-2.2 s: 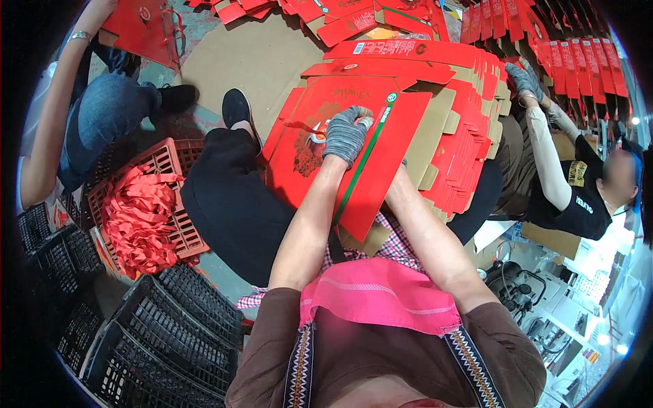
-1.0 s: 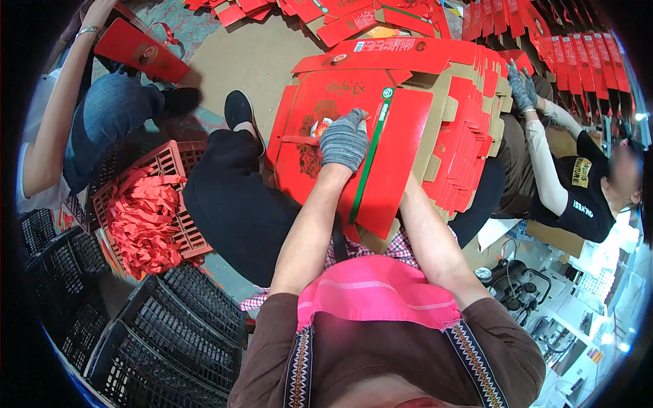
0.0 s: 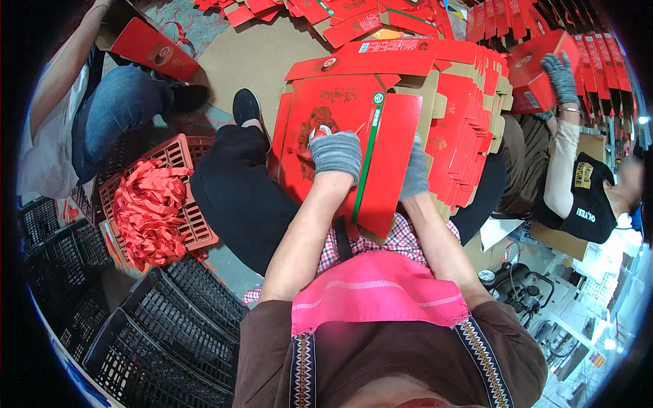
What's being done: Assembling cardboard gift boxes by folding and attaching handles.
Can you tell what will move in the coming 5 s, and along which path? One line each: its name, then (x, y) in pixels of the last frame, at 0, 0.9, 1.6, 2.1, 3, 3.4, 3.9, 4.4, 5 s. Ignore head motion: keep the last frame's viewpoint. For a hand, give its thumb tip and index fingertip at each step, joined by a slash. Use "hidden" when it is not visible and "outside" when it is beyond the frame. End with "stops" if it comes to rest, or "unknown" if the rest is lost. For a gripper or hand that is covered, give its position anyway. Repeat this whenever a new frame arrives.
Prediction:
red cardboard gift box: (345, 143) (352, 130) (352, 130) (353, 132) (353, 134) (352, 132) (352, 133) (349, 131) (350, 137)
red ribbon handle: (306, 155) (311, 198) (338, 136) (335, 141) (334, 134) (337, 131) (333, 138) (330, 133) (332, 142)
left hand: (344, 147)/(343, 145) (283, 285)/(261, 283) (369, 174)/(371, 173) (370, 169)/(364, 170) (369, 172)/(363, 171) (370, 169)/(366, 179) (370, 168)/(365, 167) (365, 169)/(361, 174) (371, 180)/(368, 185)

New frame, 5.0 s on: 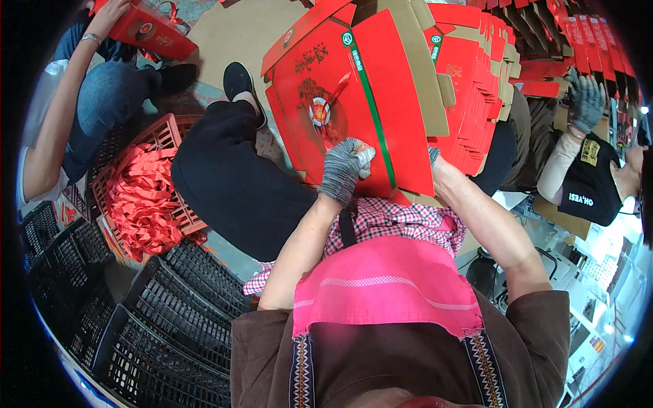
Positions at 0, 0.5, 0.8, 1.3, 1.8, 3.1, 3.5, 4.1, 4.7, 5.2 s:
red cardboard gift box: (347, 104) (348, 103) (351, 105) (346, 98) (340, 102) (329, 107) (322, 106) outside outside outside
red ribbon handle: (328, 110) (333, 105) (331, 110) (336, 105) (332, 112) (326, 122) (323, 145) outside hidden hidden
red cardboard gift box: (457, 71) (457, 71) (457, 71) (457, 71) (457, 71) (457, 71) (457, 71) (457, 71) (457, 71) (396, 85)
left hand: (372, 149)/(368, 154) (369, 145)/(368, 154) (365, 144)/(364, 151) (366, 146)/(362, 152) (359, 146)/(357, 156) (338, 161)/(334, 171) (358, 217)/(351, 213) (143, 232)/(138, 228) (183, 148)/(184, 137) (62, 167)/(61, 160)

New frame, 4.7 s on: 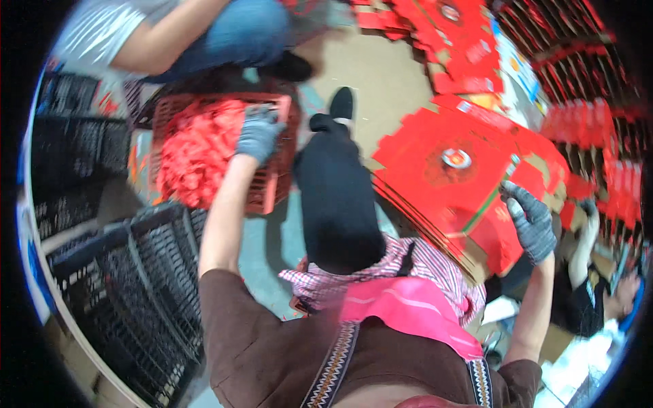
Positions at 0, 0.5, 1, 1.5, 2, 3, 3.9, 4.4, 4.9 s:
red cardboard gift box: (464, 178) (465, 179) (458, 179) (447, 187) (448, 186) (425, 193) (430, 187) stops
red ribbon handle: hidden (197, 93) (194, 106) (426, 202) (435, 206) (413, 168) (406, 167) stops
left hand: (274, 132)/(280, 124) (167, 57)/(170, 50) (124, 92)/(127, 39) (451, 244)/(451, 238) (451, 214)/(450, 218) (446, 174)/(440, 175) (446, 168)/(440, 173) (449, 170)/(443, 176) (451, 167)/(445, 169)
right hand: (511, 203)/(509, 186) (532, 188)/(542, 183) (516, 171)/(528, 170) (509, 183)/(519, 187) (502, 203)/(497, 201) unknown

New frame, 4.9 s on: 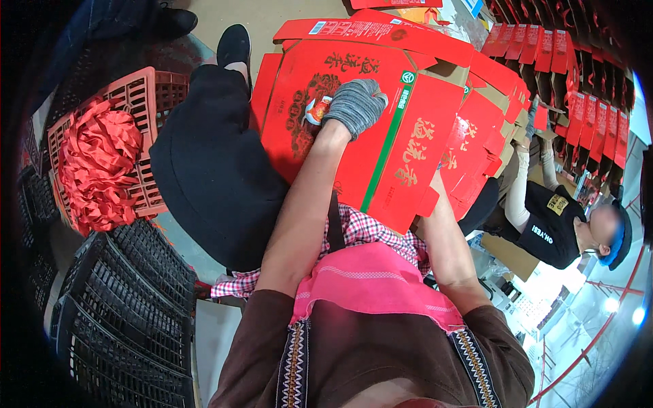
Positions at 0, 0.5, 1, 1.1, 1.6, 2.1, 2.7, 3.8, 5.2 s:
red ribbon handle: (315, 104) (314, 105) (314, 105) (315, 104) (296, 126) (292, 105) (291, 112) (362, 101) (356, 113)
left hand: (380, 96)/(373, 98) (382, 97)/(373, 97) (378, 93)/(372, 103) (379, 91)/(373, 102) (378, 92)/(367, 101) (381, 95)/(368, 103) (377, 93)/(368, 101) (351, 97)/(350, 102) (366, 169)/(366, 159)

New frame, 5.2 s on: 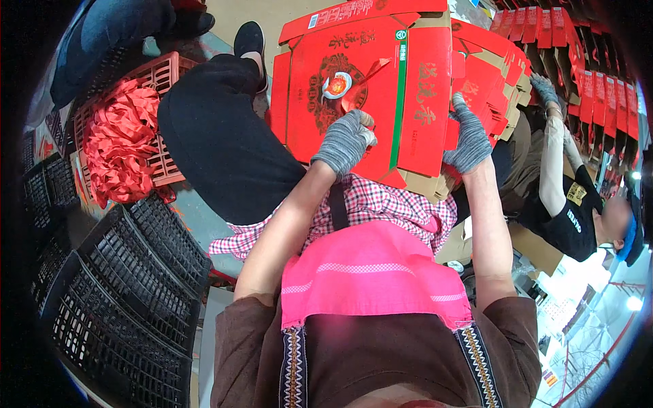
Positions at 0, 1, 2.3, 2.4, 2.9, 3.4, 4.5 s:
red ribbon handle: (359, 84) (345, 92) (347, 90) (348, 89) (352, 98) stops
left hand: (372, 135)/(372, 127) (372, 130)/(371, 126) (380, 134)/(376, 137) (379, 134)/(374, 138) (377, 142)/(373, 146) (373, 140)/(371, 145) (363, 138)/(361, 137)
right hand: (459, 95)/(433, 98) (426, 112)/(410, 102) unknown

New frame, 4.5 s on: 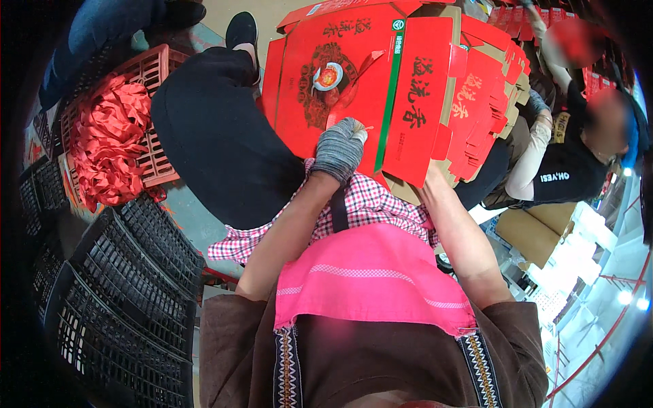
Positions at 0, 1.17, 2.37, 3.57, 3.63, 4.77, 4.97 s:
red cardboard gift box: (357, 87) hidden outside hidden hidden hidden hidden
red cardboard gift box: (473, 100) (473, 100) (369, 101) (395, 95) stops
red ribbon handle: hidden hidden (98, 134) (335, 76) (337, 71) (320, 75) (320, 74)
left hand: (360, 132)/(357, 132) (443, 168)/(484, 135) (85, 122)/(81, 118) (393, 74)/(385, 75) stops

